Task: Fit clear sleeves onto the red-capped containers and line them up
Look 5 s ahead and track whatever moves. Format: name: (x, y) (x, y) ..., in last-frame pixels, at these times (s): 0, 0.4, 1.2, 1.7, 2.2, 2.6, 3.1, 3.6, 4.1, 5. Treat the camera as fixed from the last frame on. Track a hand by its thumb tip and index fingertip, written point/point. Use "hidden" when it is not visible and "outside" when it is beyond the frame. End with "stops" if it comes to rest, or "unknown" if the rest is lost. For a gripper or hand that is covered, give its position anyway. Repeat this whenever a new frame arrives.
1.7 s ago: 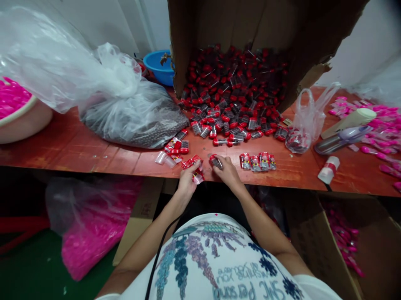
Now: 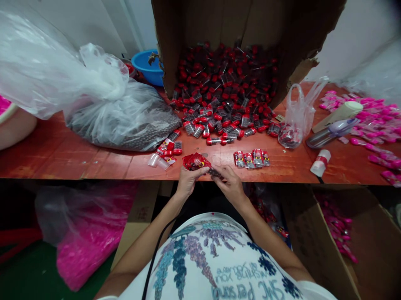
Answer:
bunch of red printed clear sleeves: (193, 163) (196, 163) (201, 166) (205, 167) (203, 168) (191, 170) (183, 169) (188, 168) (189, 167) (194, 165)
red-capped container: (212, 171) (215, 172) (218, 173) (230, 160) (238, 159) stops
red-capped container: (213, 142) (213, 142) (213, 142) (213, 142) (213, 142) (213, 142) (207, 161) (208, 169) (207, 168) (210, 171)
left hand: (209, 168)/(203, 160) (211, 169)/(207, 165) (215, 171)/(212, 166) (216, 168)/(214, 163) (211, 167)/(209, 165) (199, 166)/(197, 164) (184, 160)/(182, 160) (192, 159)/(191, 159) (196, 159)/(194, 159) (208, 170)/(203, 166)
right hand: (216, 178)/(212, 166) (213, 177)/(214, 167) (215, 178)/(219, 163) (234, 166)/(234, 159) (212, 173)/(212, 163) (213, 154)/(207, 149) (207, 165)/(204, 159) (208, 173)/(205, 166) (209, 174)/(206, 166) (213, 173)/(212, 168)

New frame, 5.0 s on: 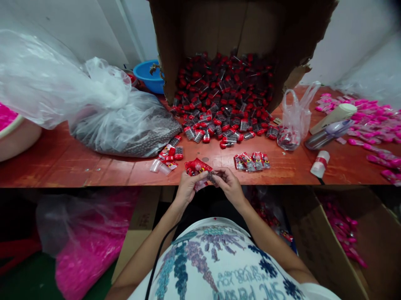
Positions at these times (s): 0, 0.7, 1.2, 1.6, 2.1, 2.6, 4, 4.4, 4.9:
bunch of red printed clear sleeves: (195, 170) (201, 170) (206, 176) (203, 173) (193, 169) (188, 173) (187, 168) (190, 167) (193, 169)
red-capped container: (211, 175) (213, 174) (221, 169) (230, 164) stops
red-capped container: (227, 144) (227, 144) (227, 144) (227, 144) (226, 143) (216, 163) (208, 174) (209, 175) (212, 177)
red-capped container: hidden hidden hidden (232, 138) (231, 137) (217, 155) stops
left hand: (209, 174)/(204, 170) (214, 175)/(212, 174) (215, 175)/(215, 172) (211, 172)/(208, 170) (202, 167)/(199, 168) (191, 161)/(190, 166) (201, 167)/(195, 165) (206, 171)/(199, 165) (210, 174)/(205, 172)
right hand: (215, 177)/(213, 172) (217, 178)/(214, 171) (230, 171)/(227, 169) (218, 174)/(217, 168) (223, 148)/(218, 145) (214, 166)/(211, 157) (212, 181)/(209, 169) (213, 182)/(210, 170) (215, 182)/(214, 173)

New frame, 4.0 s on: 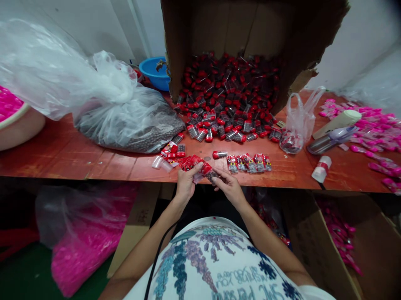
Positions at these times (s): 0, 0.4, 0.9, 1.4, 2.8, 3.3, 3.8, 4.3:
bunch of red printed clear sleeves: (190, 165) (193, 164) (196, 167) (198, 169) (206, 174) (201, 172) (192, 173) (189, 173)
red-capped container: (210, 172) (211, 174) (214, 176) (213, 170) (232, 163) stops
red-capped container: (220, 154) (220, 154) (220, 154) (220, 154) (220, 154) (220, 154) (219, 154) (210, 171)
left hand: (204, 165)/(198, 163) (209, 169)/(202, 163) (212, 172)/(207, 170) (212, 172)/(208, 166) (214, 176)/(213, 171) (211, 175)/(208, 171) (198, 171)/(196, 169) (197, 170)/(194, 169)
right hand: (214, 180)/(211, 168) (215, 181)/(213, 169) (217, 181)/(216, 172) (220, 178)/(219, 170) (232, 169)/(234, 160) (213, 176)/(210, 168) (216, 159)/(212, 152) (209, 173)/(208, 165)

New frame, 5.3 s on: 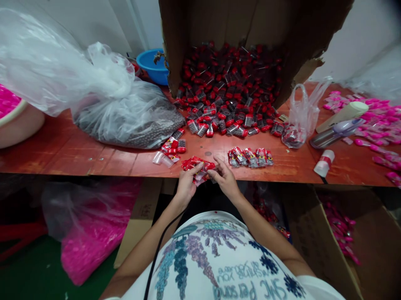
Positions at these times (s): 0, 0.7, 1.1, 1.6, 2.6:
bunch of red printed clear sleeves: (194, 167) (196, 164) (194, 164) (197, 163) (213, 165)
red-capped container: (211, 168) (212, 170) (213, 171) (213, 169) (242, 159)
left hand: (203, 164)/(201, 163) (211, 170)/(205, 167) (209, 169)/(204, 165) (211, 169)/(208, 164) (224, 168)/(219, 166)
right hand: (209, 172)/(212, 158) (209, 174)/(212, 169) (214, 176)/(212, 166) (216, 175)/(216, 167) (241, 164)/(243, 156)

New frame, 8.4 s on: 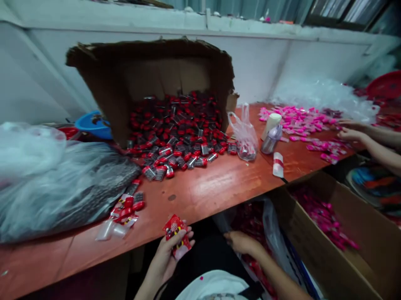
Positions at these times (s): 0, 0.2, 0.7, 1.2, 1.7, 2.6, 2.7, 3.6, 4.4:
bunch of red printed clear sleeves: (177, 232) (162, 240) (149, 242) (156, 239) (160, 243) (154, 223) (155, 221) (145, 224) (150, 223)
red-capped container: hidden hidden (194, 171) (197, 194) (197, 194) (183, 203) (174, 210) (166, 220) (171, 219)
red-capped container: hidden hidden (186, 175) (186, 189) stops
left hand: (187, 232)/(184, 224) (174, 239)/(171, 232) (154, 237)/(154, 236) (166, 238)/(165, 232) (169, 242)/(168, 233) (157, 212)/(156, 215) (157, 211)/(156, 213) (148, 213)/(149, 219) (153, 212)/(152, 215)

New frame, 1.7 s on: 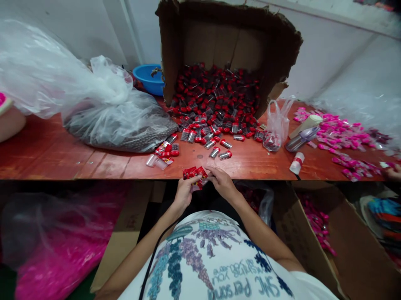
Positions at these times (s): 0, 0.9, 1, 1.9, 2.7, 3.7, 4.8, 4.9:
bunch of red printed clear sleeves: (195, 175) (189, 164) (189, 163) (185, 161) (188, 161) (188, 162) (193, 154) (196, 154)
red-capped container: (226, 155) (215, 157) (209, 158) (205, 160) (208, 161) stops
left hand: (202, 176)/(200, 172) (192, 157)/(191, 159) (192, 157)/(191, 158) (188, 154)/(187, 159) (192, 155)/(189, 158) (195, 158)/(192, 158) (203, 156)/(198, 154) (206, 157)/(200, 155)
right hand: (211, 177)/(204, 167) (217, 162)/(214, 159) (215, 165)/(210, 162) (209, 167)/(206, 163) (211, 168)/(208, 164) (212, 168)/(209, 163) (211, 169)/(210, 161) (211, 168)/(210, 160)

